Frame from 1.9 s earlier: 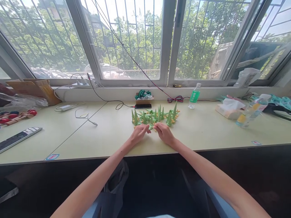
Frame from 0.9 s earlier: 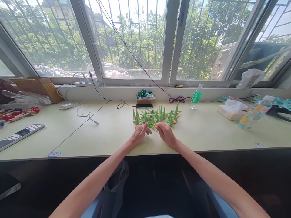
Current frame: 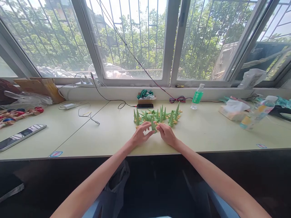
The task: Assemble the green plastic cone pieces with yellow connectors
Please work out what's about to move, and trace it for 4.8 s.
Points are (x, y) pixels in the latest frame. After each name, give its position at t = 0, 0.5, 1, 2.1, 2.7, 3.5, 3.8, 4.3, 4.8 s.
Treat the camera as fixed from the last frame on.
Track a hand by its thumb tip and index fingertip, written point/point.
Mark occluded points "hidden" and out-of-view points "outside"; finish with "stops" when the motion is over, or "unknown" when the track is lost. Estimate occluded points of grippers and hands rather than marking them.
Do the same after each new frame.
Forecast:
left hand: (155, 131)/(155, 128) (149, 123)/(152, 135) (154, 129)/(153, 132) (150, 123)/(152, 135) (155, 133)/(157, 123) (152, 125)/(154, 134) (155, 129)/(155, 131) (155, 131)/(157, 121) (155, 131)/(156, 121)

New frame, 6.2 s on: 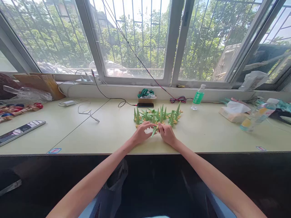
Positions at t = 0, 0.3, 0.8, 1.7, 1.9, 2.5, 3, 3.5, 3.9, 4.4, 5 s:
green plastic cone piece: (155, 130) (152, 127) (153, 124) stops
left hand: (156, 132)/(157, 127) (155, 129)/(155, 129) (152, 128)/(152, 128) (154, 129)/(148, 136) (154, 129)/(148, 136) (151, 125)/(151, 128) (152, 126)/(152, 129) (152, 127)/(152, 129) (151, 125)/(151, 129) (152, 126)/(152, 125) (153, 128)/(151, 129)
right hand: (159, 124)/(160, 133) (159, 123)/(160, 132) (160, 125)/(160, 128) (157, 129)/(159, 131) (158, 128)/(159, 130) (156, 127)/(156, 128) (155, 127)/(154, 127) (157, 126)/(154, 126) stops

